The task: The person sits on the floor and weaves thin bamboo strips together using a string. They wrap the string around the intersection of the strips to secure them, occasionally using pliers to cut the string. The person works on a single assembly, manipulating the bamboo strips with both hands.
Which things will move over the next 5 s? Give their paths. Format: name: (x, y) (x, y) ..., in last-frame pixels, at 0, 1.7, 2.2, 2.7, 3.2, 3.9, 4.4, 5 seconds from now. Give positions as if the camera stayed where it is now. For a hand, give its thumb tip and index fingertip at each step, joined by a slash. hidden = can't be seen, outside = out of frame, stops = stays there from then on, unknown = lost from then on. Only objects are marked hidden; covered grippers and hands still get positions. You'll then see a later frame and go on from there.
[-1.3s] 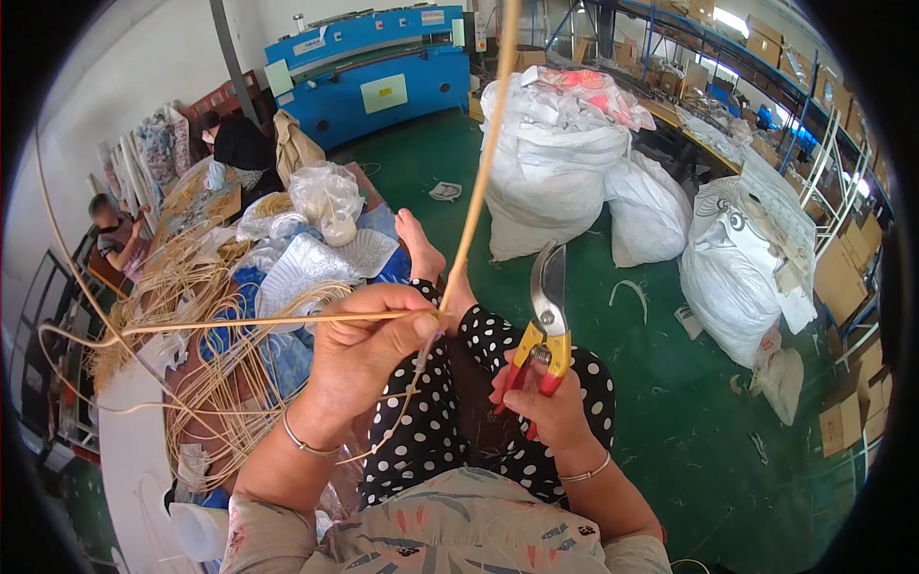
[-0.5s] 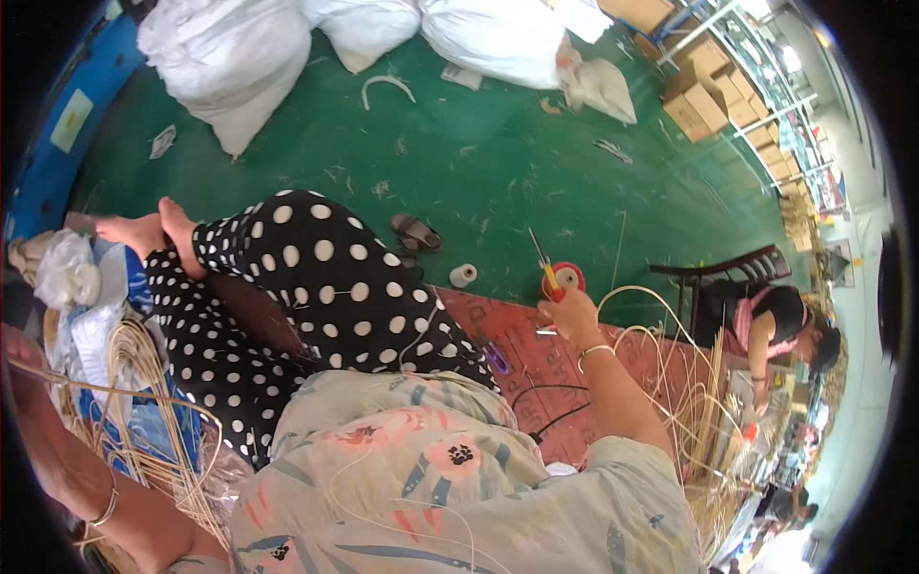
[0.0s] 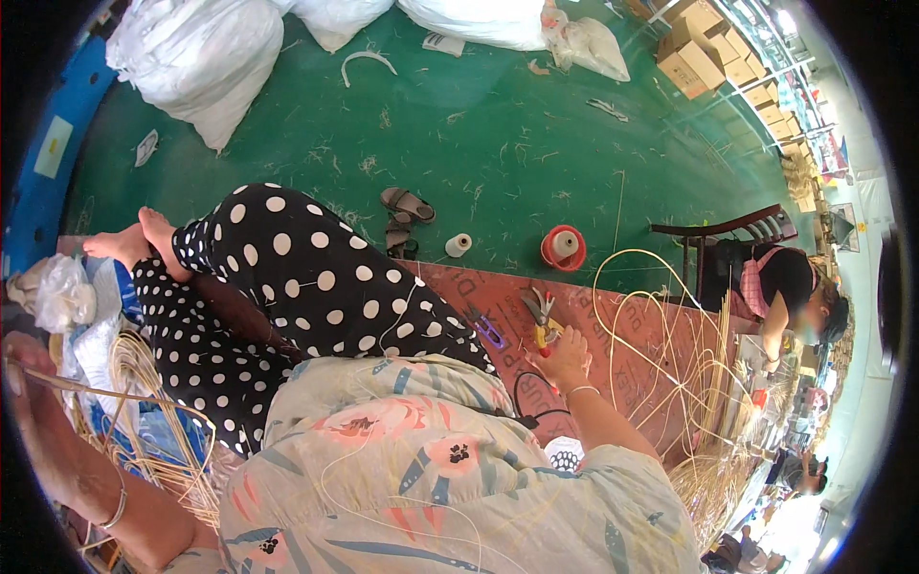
bamboo strip frame: (101, 392) (220, 503) (123, 490) (92, 460) (113, 457) (118, 437) (110, 435) (89, 483)
small purple-handled scissors: (490, 333) hidden (62, 421) (107, 413) (56, 401) (111, 401) hidden hidden
white string: (416, 505) hidden (368, 407) (346, 392) (360, 386) (361, 382) (334, 391) (339, 381)
right hand: (534, 353)/(566, 331) (74, 502)/(92, 496) (104, 480)/(104, 465) (130, 449)/(115, 446) (119, 423)/(83, 406) (122, 425)/(121, 420) (132, 421)/(139, 420) (136, 554)/(124, 525)

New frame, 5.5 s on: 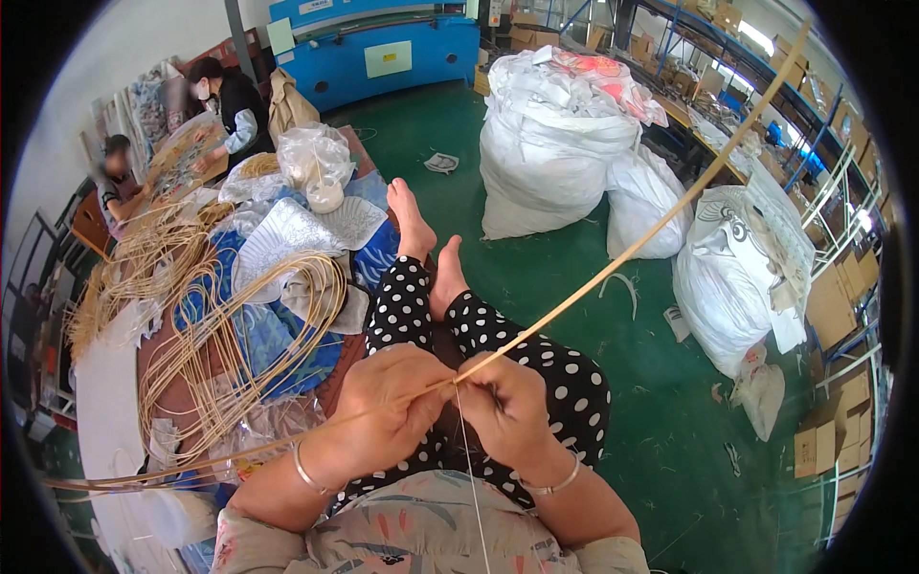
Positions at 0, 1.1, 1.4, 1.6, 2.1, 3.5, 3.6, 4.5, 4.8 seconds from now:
bamboo strip frame: (445, 383) (440, 480) (436, 389) (418, 379) (413, 363) (388, 318) (355, 208) (340, 395) (343, 411)
small purple-handled scissors: (495, 396) hidden hidden (504, 442) (491, 390) (552, 385) (548, 386) (494, 394) (499, 401)
white string: (471, 474) (479, 512) (471, 481) (467, 478) (472, 491) hidden hidden hidden hidden
left hand: (452, 394)/(450, 393) (448, 483)/(453, 468) (447, 387)/(451, 389) (445, 388)/(451, 385) (448, 395)/(462, 371) (437, 346)/(441, 321) (416, 247)/(422, 221) (430, 395)/(424, 375) (418, 410)/(419, 387)
right hand: (460, 390)/(463, 388) (469, 481)/(480, 460) (458, 391)/(463, 382) (462, 427)/(479, 409) (486, 397)/(507, 372) (496, 401)/(511, 353) (454, 414)/(460, 364) (463, 366)/(473, 349) outside

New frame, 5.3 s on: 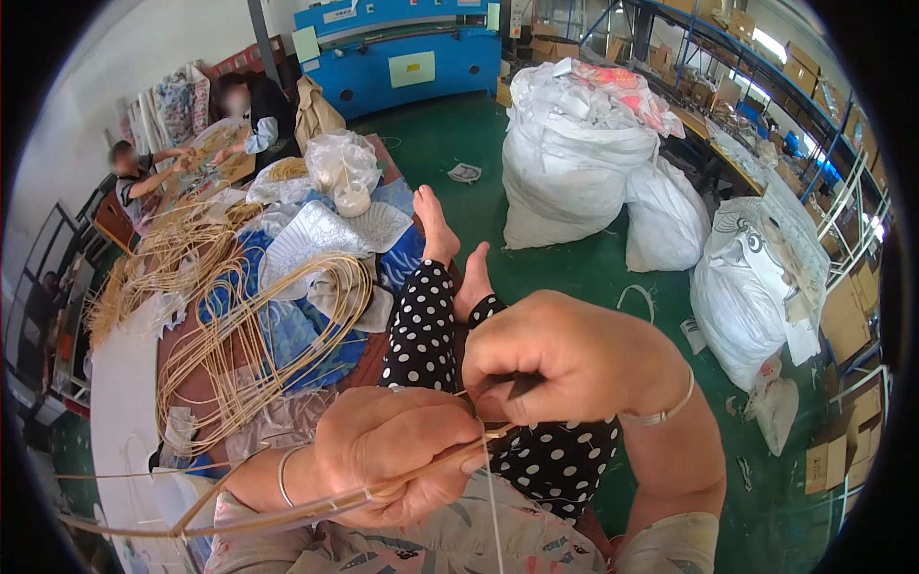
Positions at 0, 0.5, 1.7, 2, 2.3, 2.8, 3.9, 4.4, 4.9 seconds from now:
bamboo strip frame: (395, 482) (386, 468) (357, 393) (274, 213) (392, 373) (459, 499) (449, 507) (402, 374) (364, 357)
small purple-handled scissors: (520, 383) (516, 437) hidden hidden (519, 452) (521, 526) hidden hidden (480, 337)
white string: (492, 502) (472, 494) (411, 483) (448, 428) (492, 357) (495, 513) (481, 528) (457, 463) (445, 458)
left hand: (479, 458)/(477, 429) (453, 432)/(451, 409) (367, 403)/(357, 386) (129, 361)/(130, 331) (443, 349)/(447, 335) (466, 502)/(448, 473) (451, 495)/(434, 474) (439, 352)/(443, 336) (421, 357)/(430, 334)
right hand: (486, 374)/(484, 361) (458, 439)/(467, 412) (554, 554)/(518, 552) outside (520, 464)/(482, 482) (447, 502)/(479, 454) (455, 533)/(488, 516) (449, 351)/(460, 352) (483, 346)/(495, 308)

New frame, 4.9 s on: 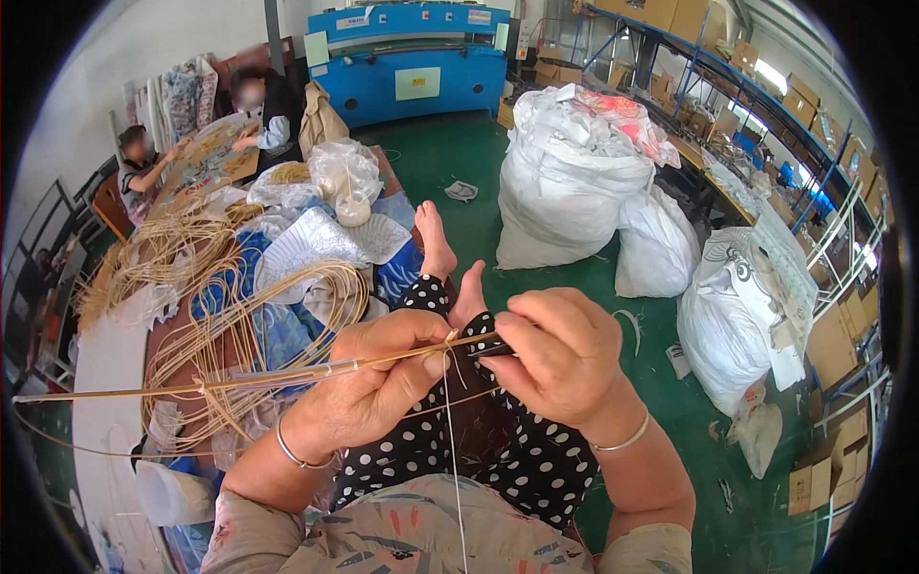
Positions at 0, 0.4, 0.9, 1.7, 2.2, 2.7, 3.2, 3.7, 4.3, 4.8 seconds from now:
bamboo strip frame: (381, 360) (380, 359) (340, 327) (410, 248) (404, 217) (402, 148) (259, 163) (425, 341) (439, 310) (480, 319)
small purple-handled scissors: (491, 347) (457, 355) (487, 317) hidden hidden (593, 331) (614, 359) (646, 406) (531, 342) (572, 417)
left hand: (435, 363)/(444, 342) (439, 387)/(440, 341) (443, 329)/(455, 313) (448, 329)/(434, 287) (410, 234)/(375, 152) (213, 193)/(271, 137) (263, 182)/(280, 146) (463, 351)/(470, 336) (398, 334)/(376, 281) (436, 344)/(443, 325)
right hand: (491, 357)/(508, 321) (471, 352)/(470, 330) (464, 329)/(467, 298) (592, 198)/(586, 202) (557, 302)/(553, 300) (601, 297)/(593, 301) (464, 393)/(462, 398) (578, 409)/(596, 376) (543, 304)/(544, 306) (600, 304)/(599, 295)

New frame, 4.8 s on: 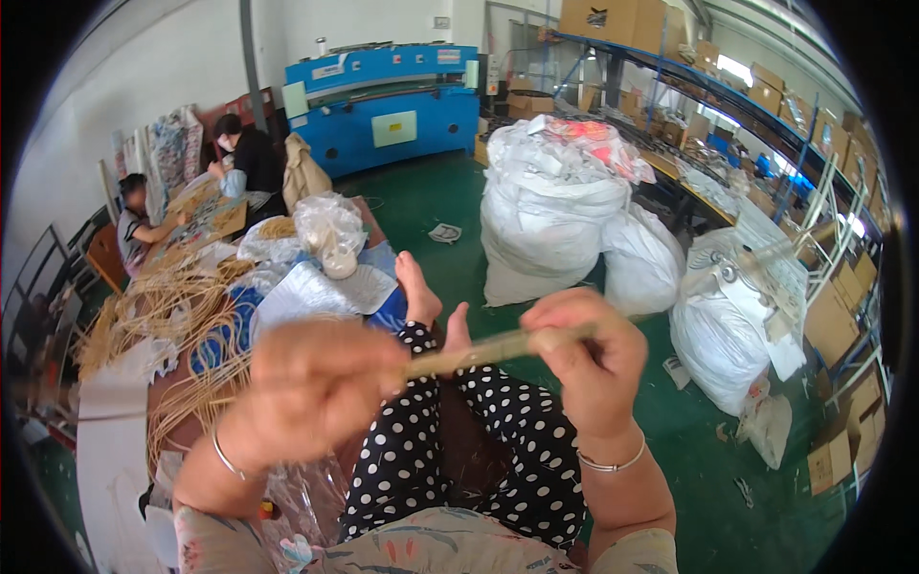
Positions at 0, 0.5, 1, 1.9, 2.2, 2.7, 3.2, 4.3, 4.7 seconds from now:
bamboo strip frame: (438, 364) (480, 523) (458, 447) (463, 465) (470, 469) (471, 475) (476, 473) (473, 467) (469, 467)
small purple-handled scissors: (532, 442) (577, 516) (578, 483) (577, 417) (571, 441) (565, 426) (558, 411) (519, 414) (525, 441)
white string: hidden (512, 554) (464, 507) (468, 520) (474, 522) (476, 525) (478, 516) (480, 515) (475, 525)
left hand: (402, 389)/(405, 373) (469, 524)/(480, 507) (458, 458)/(453, 436) (471, 468)/(461, 451) (472, 474)/(468, 458) (475, 482)/(468, 468) (473, 475)/(476, 462) (475, 472)/(468, 453) (462, 467)/(468, 454)
right hand: (548, 340)/(546, 331) (519, 516)/(517, 507) (548, 366)/(543, 354) (528, 442)/(515, 397) (509, 483)/(499, 455) (491, 435)/(486, 420) (493, 440)/(493, 431) (472, 443)/(485, 435) (462, 408)/(461, 406)

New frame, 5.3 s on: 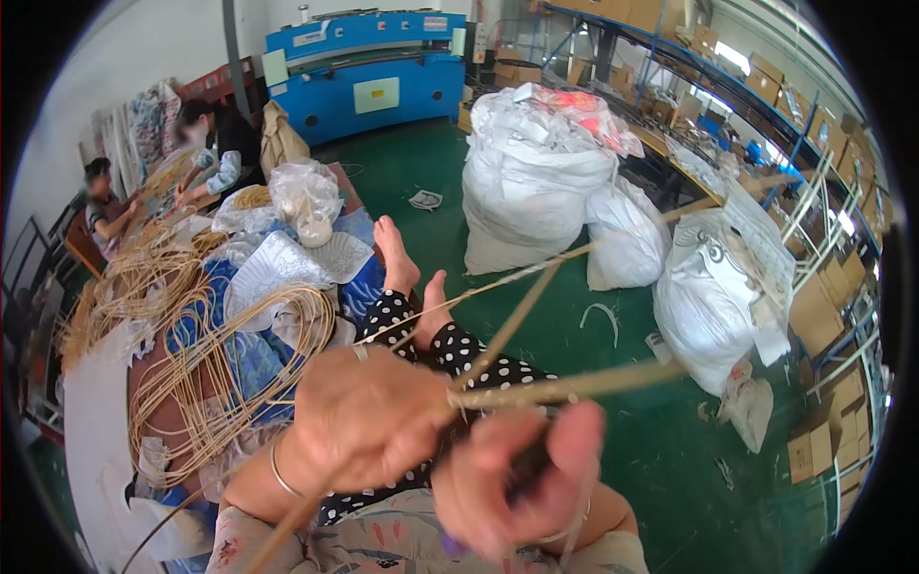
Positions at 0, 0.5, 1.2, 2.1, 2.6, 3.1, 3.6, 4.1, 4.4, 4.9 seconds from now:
bamboo strip frame: (459, 399) (476, 524) (444, 486) (410, 356) (392, 359) (419, 363) (418, 317) (350, 305) (406, 298) (391, 333)
small purple-handled scissors: (517, 481) hidden hidden (472, 440) (520, 448) (472, 371) (539, 329) (572, 298) (621, 268) (649, 268)
white string: (574, 524) (486, 543) (478, 525) (437, 475) (442, 482) (444, 488) (432, 526) hidden hidden hidden
left hand: (440, 401)/(436, 388) (452, 510)/(457, 499) (434, 482)/(428, 460) (404, 376)/(401, 357) (391, 396)/(389, 372) (420, 421)/(416, 368) (418, 341)/(417, 325) (483, 338)/(471, 329) (374, 374)/(349, 361) (362, 352)/(368, 319)
right hand: (580, 432)/(510, 504) (442, 522)/(457, 484) outside (432, 463)/(429, 450) (499, 486)/(472, 433) (456, 374)/(485, 318) (470, 356)/(514, 310) (534, 283)/(522, 284) (609, 228)/(589, 238) (644, 232)/(622, 242)

